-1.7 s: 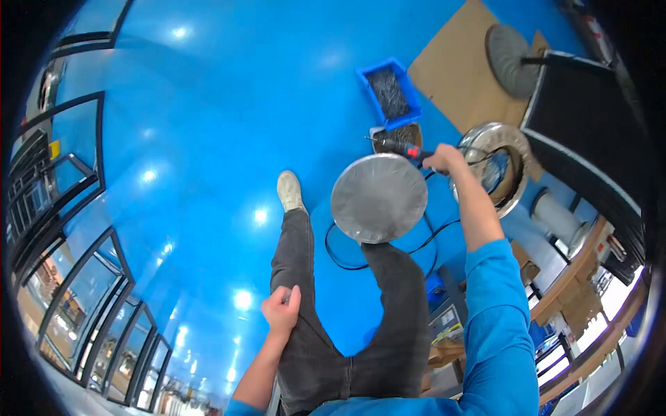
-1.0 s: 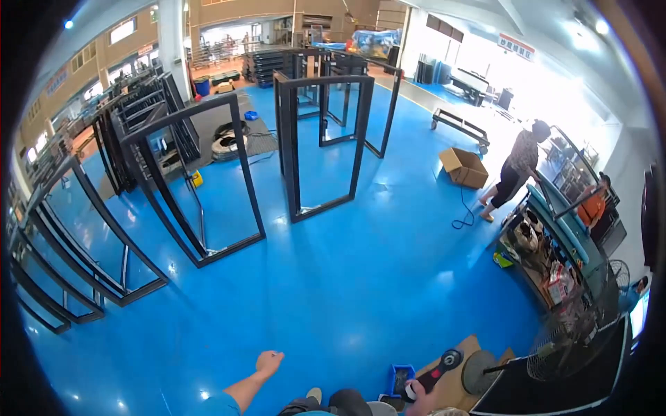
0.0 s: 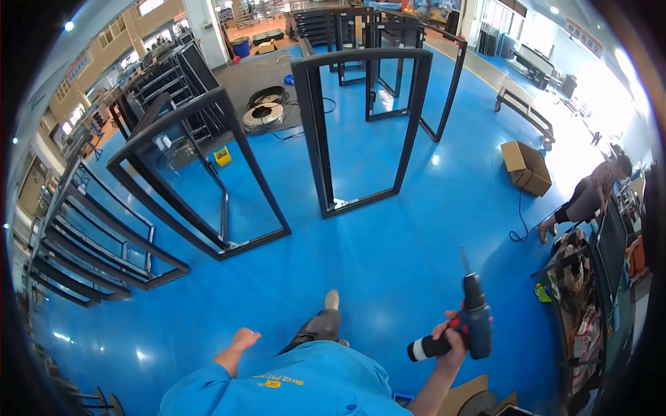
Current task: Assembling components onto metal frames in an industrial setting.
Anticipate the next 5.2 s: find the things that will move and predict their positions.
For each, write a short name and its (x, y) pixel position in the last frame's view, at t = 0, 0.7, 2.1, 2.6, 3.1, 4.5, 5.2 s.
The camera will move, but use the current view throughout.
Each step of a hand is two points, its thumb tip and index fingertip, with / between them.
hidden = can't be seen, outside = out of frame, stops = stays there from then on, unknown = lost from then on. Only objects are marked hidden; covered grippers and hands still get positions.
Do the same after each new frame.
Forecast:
cordless drill: (470, 322) (466, 189) (394, 54) stops
clear plastic bag of screws: hidden hidden hidden (325, 143) (360, 125) (384, 122) (374, 106)
left hand: (258, 335)/(253, 341) (331, 215)/(324, 224) (319, 190)/(324, 197) (329, 139)/(334, 141) (357, 119)/(357, 123) (380, 120)/(377, 119) (375, 102)/(374, 100)
right hand: (448, 332)/(463, 305) (449, 197)/(452, 191) (414, 62)/(396, 52) (426, 48)/(422, 43) (366, 117)/(364, 119) (380, 111)/(382, 119) (375, 95)/(373, 101)

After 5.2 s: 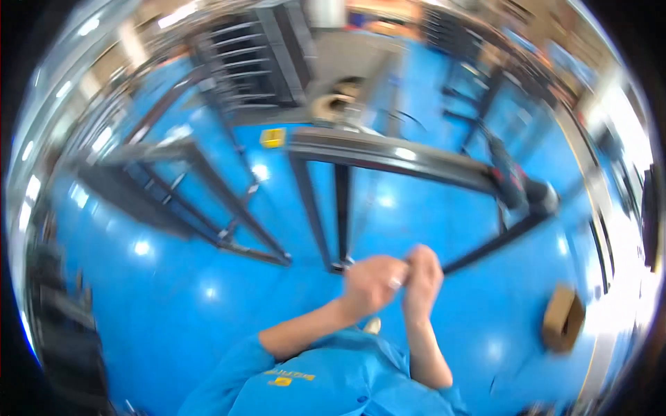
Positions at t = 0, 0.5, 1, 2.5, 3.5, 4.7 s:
clear plastic bag of screws: (398, 281) (392, 250) (386, 265) (349, 271) (329, 271) (361, 310)
left hand: (400, 279)/(403, 273) (390, 257)/(401, 256) (393, 256)/(399, 259) (353, 262)/(362, 262) (332, 265)/(338, 263) (364, 298)/(374, 304)
right hand: (418, 253)/(408, 259) (400, 250)/(397, 252) (399, 255)/(401, 252) (455, 299)/(451, 294) (404, 298)/(395, 286) (373, 294)/(369, 294)

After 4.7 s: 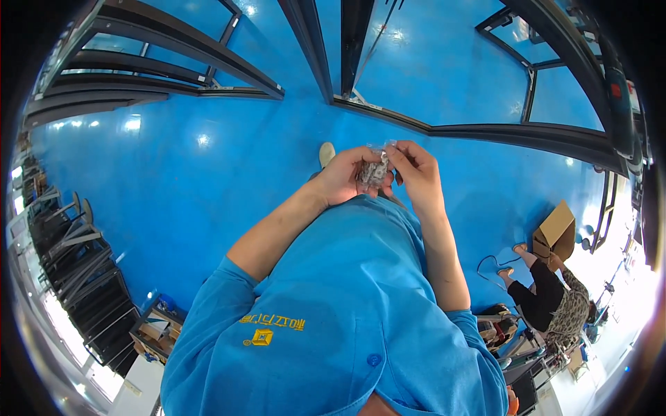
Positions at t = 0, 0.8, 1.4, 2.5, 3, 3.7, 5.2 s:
clear plastic bag of screws: (373, 172) (369, 165) (370, 165) (373, 150) (382, 162) (372, 157) (284, 122)
small silver metal plate: hidden (399, 153) hidden hidden (408, 164) (392, 166) (564, 35)
left hand: (378, 155)/(390, 166) (380, 142)/(392, 159) (377, 136)/(389, 148) (388, 148)/(392, 153) (398, 165)/(402, 170) (388, 159)/(391, 159) (290, 121)/(296, 122)
right hand: (392, 152)/(386, 150) (408, 144)/(405, 143) (383, 154)/(383, 148) (411, 152)/(406, 147) (415, 167)/(412, 167) (404, 159)/(400, 157) (569, 47)/(565, 39)

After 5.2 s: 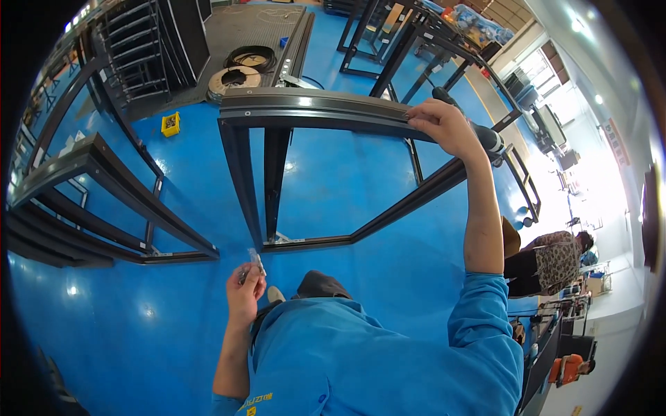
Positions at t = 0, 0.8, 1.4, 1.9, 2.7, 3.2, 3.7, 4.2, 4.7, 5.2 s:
clear plastic bag of screws: (251, 269) (268, 320) (278, 316) (285, 309) (234, 322) (252, 321) (255, 292) (250, 305) (255, 302) (258, 300)
small silver metal plate: hidden hidden hidden hidden hidden hidden (340, 250) (285, 279) hidden hidden
left hand: (255, 268)/(259, 268) (271, 316)/(274, 316) (280, 313)/(279, 312) (286, 308)/(285, 307) (230, 317)/(236, 319) (255, 314)/(260, 320) (257, 290)/(266, 296) (236, 288)/(249, 282) (239, 287)/(251, 279) (243, 283)/(255, 279)
right hand: (415, 122)/(412, 117) (290, 256)/(284, 259) (261, 261)/(261, 257) (264, 272)/(268, 272) (373, 143)/(373, 130) (401, 115)/(398, 114) (321, 253)/(313, 241) (288, 288)/(274, 281) (281, 295)/(274, 287) (291, 264)/(293, 261)

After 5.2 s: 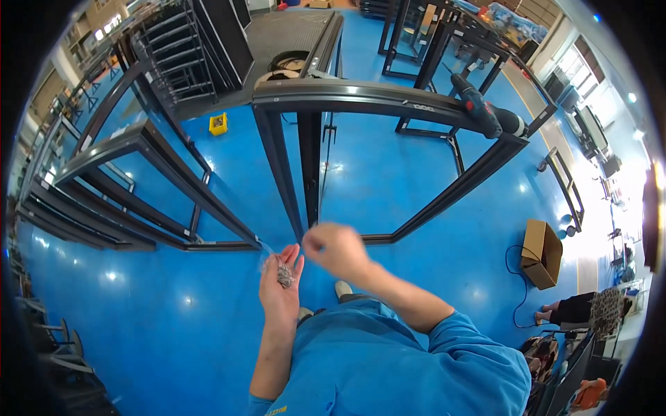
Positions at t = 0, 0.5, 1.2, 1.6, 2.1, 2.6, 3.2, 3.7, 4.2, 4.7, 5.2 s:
clear plastic bag of screws: (283, 275) (272, 301) (242, 342) (216, 329) (147, 309) (107, 253) (101, 254) (101, 258) (110, 252) (123, 246) (123, 261)
small silver metal plate: hidden hidden hidden (104, 153) (90, 163) (78, 166) stops
left hand: (271, 257)/(282, 254) (260, 287)/(268, 286) (231, 332)/(235, 331) (202, 321)/(207, 317) (138, 302)/(142, 298) (100, 246)/(103, 242) (96, 246)/(97, 241) (96, 251)/(98, 249) (109, 250)/(109, 247) (122, 248)/(123, 245) (118, 252)/(118, 250)
right hand: (316, 241)/(318, 239) (406, 95)/(407, 94) (227, 162)/(226, 160) (112, 150)/(115, 145) (93, 159)/(96, 157) (83, 189)/(84, 187) (108, 263)/(104, 257) (111, 266)/(108, 262) (109, 261)/(105, 257) (121, 259)/(116, 256) (108, 144)/(110, 141)

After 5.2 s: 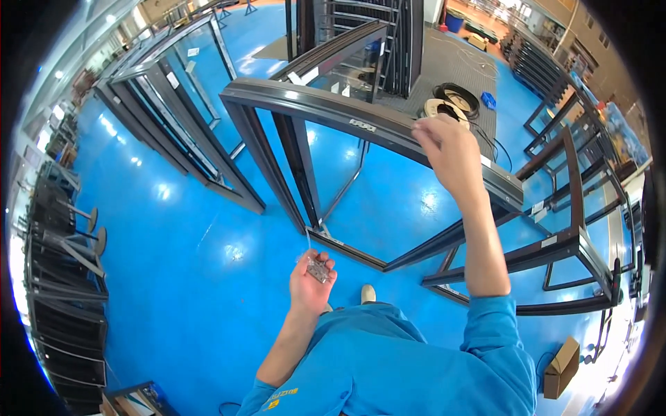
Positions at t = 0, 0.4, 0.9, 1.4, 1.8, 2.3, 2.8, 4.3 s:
clear plastic bag of screws: (317, 269) (319, 275) (319, 262) (313, 283) (297, 287) (282, 264) (218, 274) (132, 173)
left hand: (309, 253)/(313, 251) (311, 260)/(317, 258) (323, 262)/(333, 258) (303, 266)/(324, 249) (285, 271)/(309, 257) (273, 281)/(278, 268) (206, 270)/(207, 267) (132, 167)/(135, 165)
right hand: (425, 138)/(425, 135) (416, 131)/(413, 132) (332, 252)/(325, 254) (353, 245)/(342, 248) (301, 275)/(299, 275) (285, 259)/(284, 262) (210, 265)/(212, 266) (132, 163)/(132, 163)

